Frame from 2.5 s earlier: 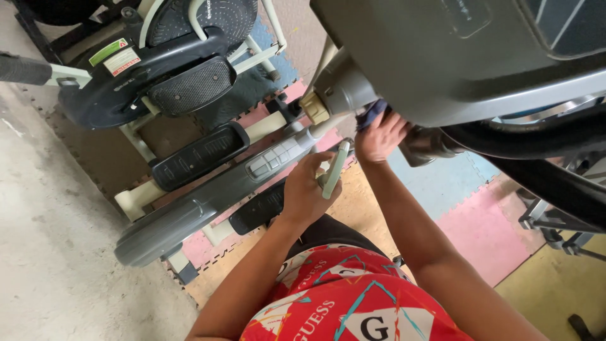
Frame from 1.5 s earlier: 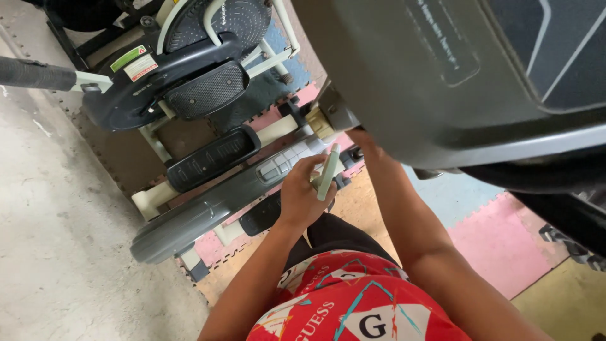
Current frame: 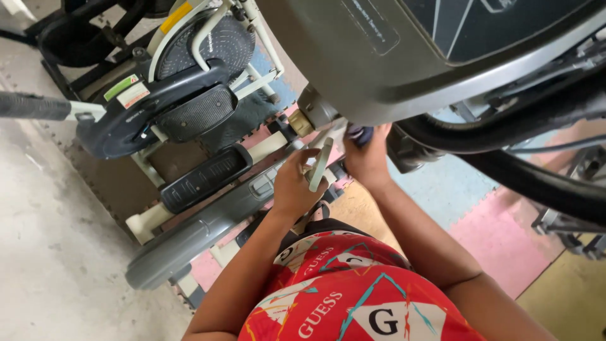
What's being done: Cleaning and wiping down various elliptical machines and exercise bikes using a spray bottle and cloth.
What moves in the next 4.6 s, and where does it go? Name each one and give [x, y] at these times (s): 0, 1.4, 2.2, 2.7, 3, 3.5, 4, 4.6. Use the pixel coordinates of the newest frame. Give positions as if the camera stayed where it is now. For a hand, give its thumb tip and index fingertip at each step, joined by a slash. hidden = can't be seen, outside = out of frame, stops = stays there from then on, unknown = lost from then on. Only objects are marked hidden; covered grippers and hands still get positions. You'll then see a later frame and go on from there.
spray bottle with pale green trigger head: [317, 170] [253, 184] [244, 176] [246, 182] [252, 168] [261, 127] [270, 114] [298, 145]
dark blue cleaning cloth: [359, 134] [330, 105] [336, 131] [294, 138] [327, 144] [324, 69] [363, 96] [418, 133]
left hand: [324, 180]/[318, 152] [264, 187]/[260, 160] [257, 179]/[253, 152] [256, 186]/[254, 159] [260, 178]/[260, 148] [263, 136]/[266, 104] [271, 124]/[276, 82] [306, 155]/[313, 116]
right hand: [351, 135]/[358, 114] [282, 109]/[292, 95] [303, 126]/[336, 118] [311, 116]/[300, 106] [315, 124]/[318, 118] [346, 99]/[341, 68] [292, 77]/[301, 29] [346, 126]/[336, 93]

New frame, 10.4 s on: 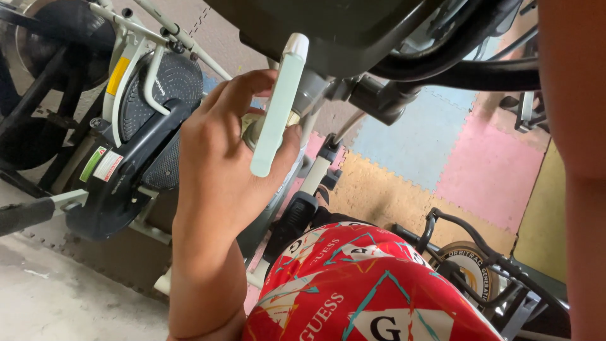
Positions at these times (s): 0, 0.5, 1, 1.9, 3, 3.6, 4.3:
spray bottle with pale green trigger head: [275, 118] [269, 160] [256, 174] [247, 187] [291, 167] [292, 204] [286, 251]
dark blue cleaning cloth: hidden hidden hidden [304, 89] [340, 109] [300, 152] [280, 203]
left hand: [287, 123]/[273, 78] [287, 166]/[266, 126] [273, 181]/[250, 141] [254, 196]/[238, 166] [297, 177]/[284, 152] [297, 205]/[280, 185] [293, 246]/[281, 238]

